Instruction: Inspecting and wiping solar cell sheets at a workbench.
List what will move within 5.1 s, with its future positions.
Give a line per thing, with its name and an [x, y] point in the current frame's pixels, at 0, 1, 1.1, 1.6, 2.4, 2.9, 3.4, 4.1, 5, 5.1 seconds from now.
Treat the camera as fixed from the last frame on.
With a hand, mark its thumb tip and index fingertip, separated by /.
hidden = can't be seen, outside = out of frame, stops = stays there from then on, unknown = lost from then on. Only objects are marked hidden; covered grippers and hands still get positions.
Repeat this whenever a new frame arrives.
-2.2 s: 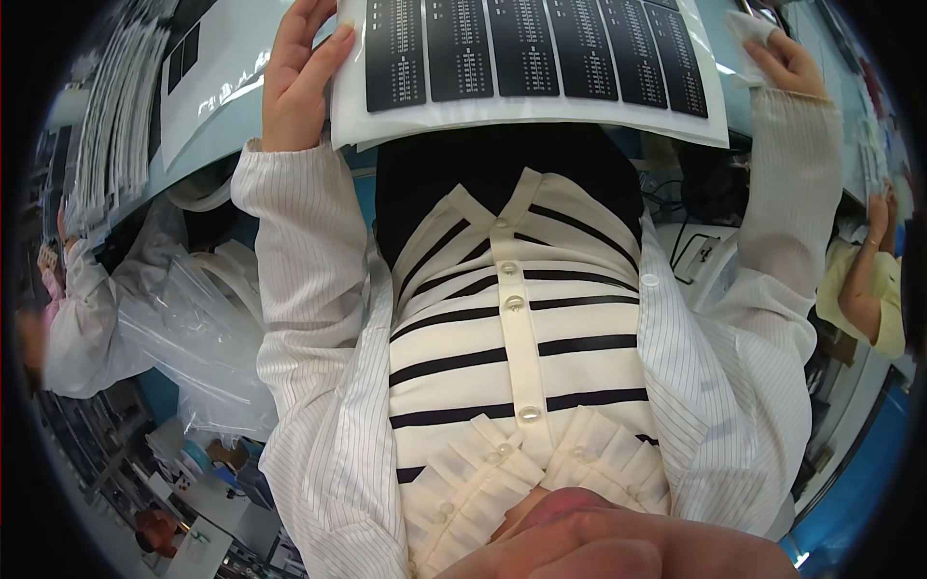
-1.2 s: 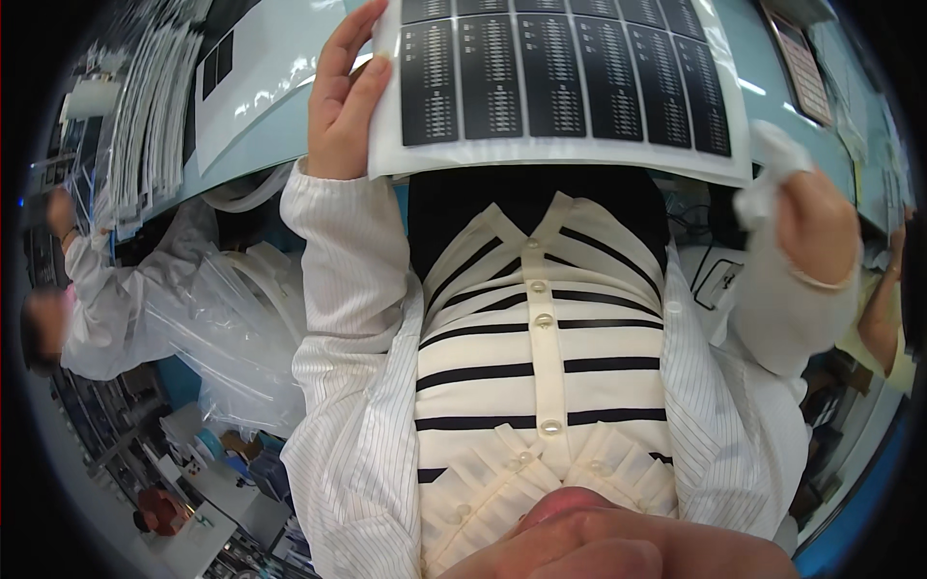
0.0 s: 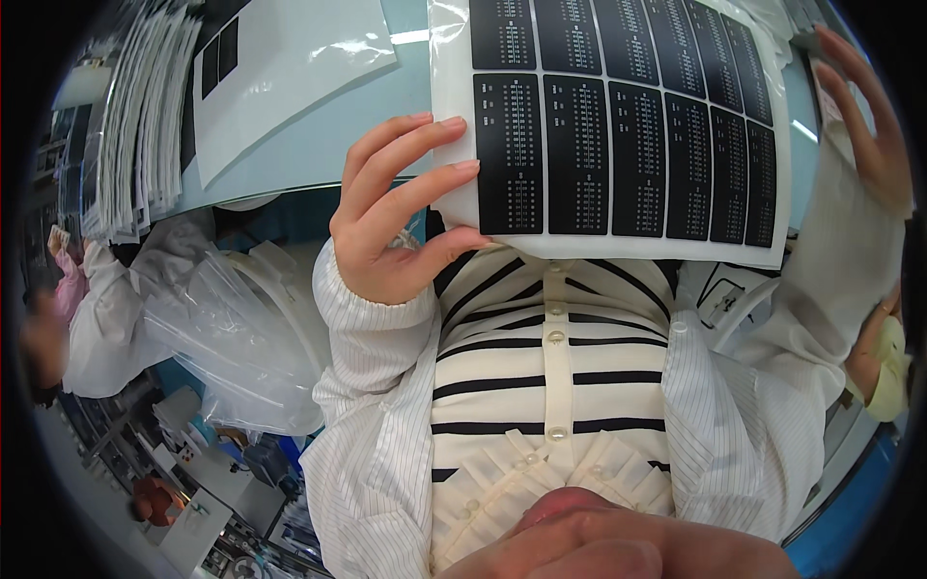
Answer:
white backing sheet with black printed panels: [611, 98] [618, 87] [619, 86] [616, 95] [650, 85] stops
black printed panel with gray back: [508, 153] [522, 148] [523, 149] [556, 124] [510, 196] [505, 217] [520, 242] [503, 281] [516, 286] [516, 286]
left hand: [488, 244]/[471, 163] [502, 221]/[481, 148] [504, 222]/[480, 145] [506, 239]/[437, 149] [494, 249]/[439, 188] [476, 268]/[442, 218] [488, 278]/[453, 233] [460, 318]/[455, 263] [469, 323]/[455, 258] [471, 325]/[455, 259]
right hand: [831, 83]/[820, 42] [573, 226]/[573, 212] [575, 227]/[574, 213] [683, 116]/[659, 103] [619, 158]/[597, 158] [661, 153]/[618, 127] [643, 182]/[619, 159] [683, 164]/[675, 120] [647, 220]/[644, 187] [651, 227]/[646, 188]

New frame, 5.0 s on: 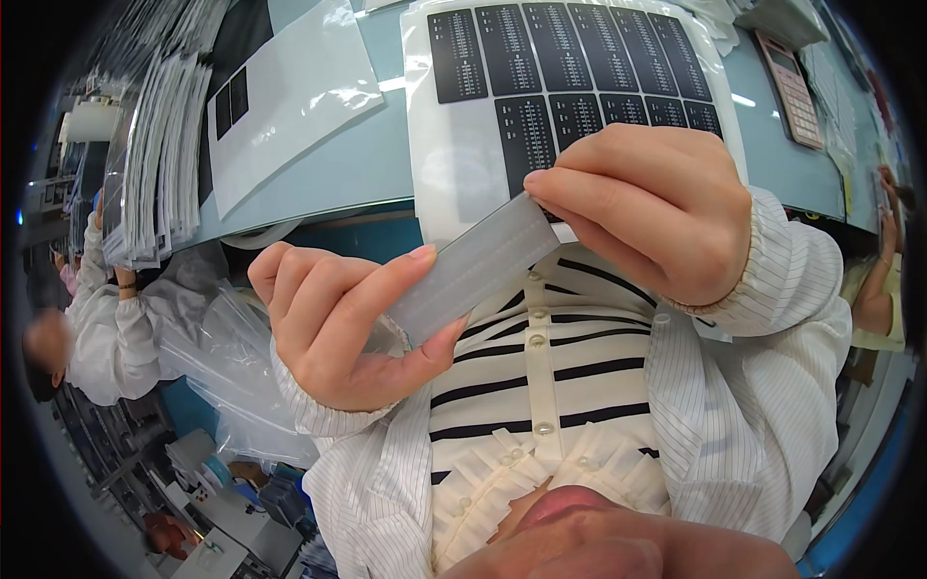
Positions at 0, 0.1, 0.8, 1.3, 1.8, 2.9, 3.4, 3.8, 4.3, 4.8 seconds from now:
white backing sheet with black printed panels: [579, 96] [579, 96] [579, 96] [579, 96] [579, 96] [579, 96] [579, 96] [579, 96] [560, 88] [569, 92]
black printed panel with gray back: [474, 269] [473, 269] [475, 279] [446, 239] [439, 166] [491, 167] [497, 157] [448, 198] [471, 175] [471, 178]
left hand: [446, 311]/[423, 249] [448, 313]/[423, 250] [448, 317]/[428, 252] [428, 292]/[395, 223] [417, 226]/[388, 157] [487, 256]/[427, 168] [467, 347]/[417, 154] [378, 185]/[355, 130] [420, 186]/[411, 123] unknown
right hand: [579, 205]/[562, 175] [584, 210]/[562, 175] [601, 232]/[567, 200] [702, 127]/[684, 102] [856, 263]/[852, 261] [629, 138]/[565, 110] [623, 123]/[559, 113] [496, 261]/[483, 220] [510, 242]/[502, 201] [525, 242]/[515, 213]

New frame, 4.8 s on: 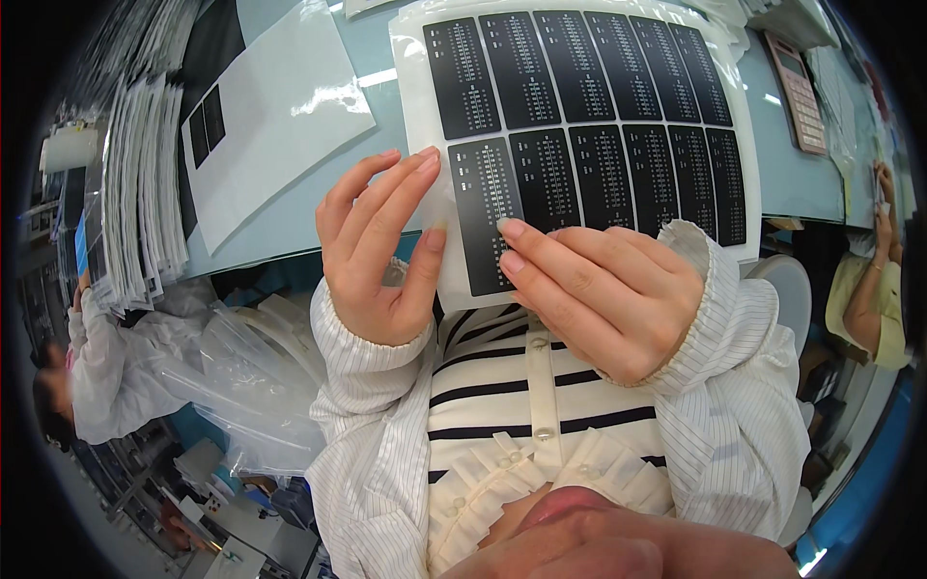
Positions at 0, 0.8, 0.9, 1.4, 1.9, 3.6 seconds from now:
right hand: [546, 281]/[537, 256] [581, 290]/[593, 246] [616, 279]/[645, 241] [566, 236]/[613, 187] [562, 234]/[609, 174] [803, 78]/[804, 67]

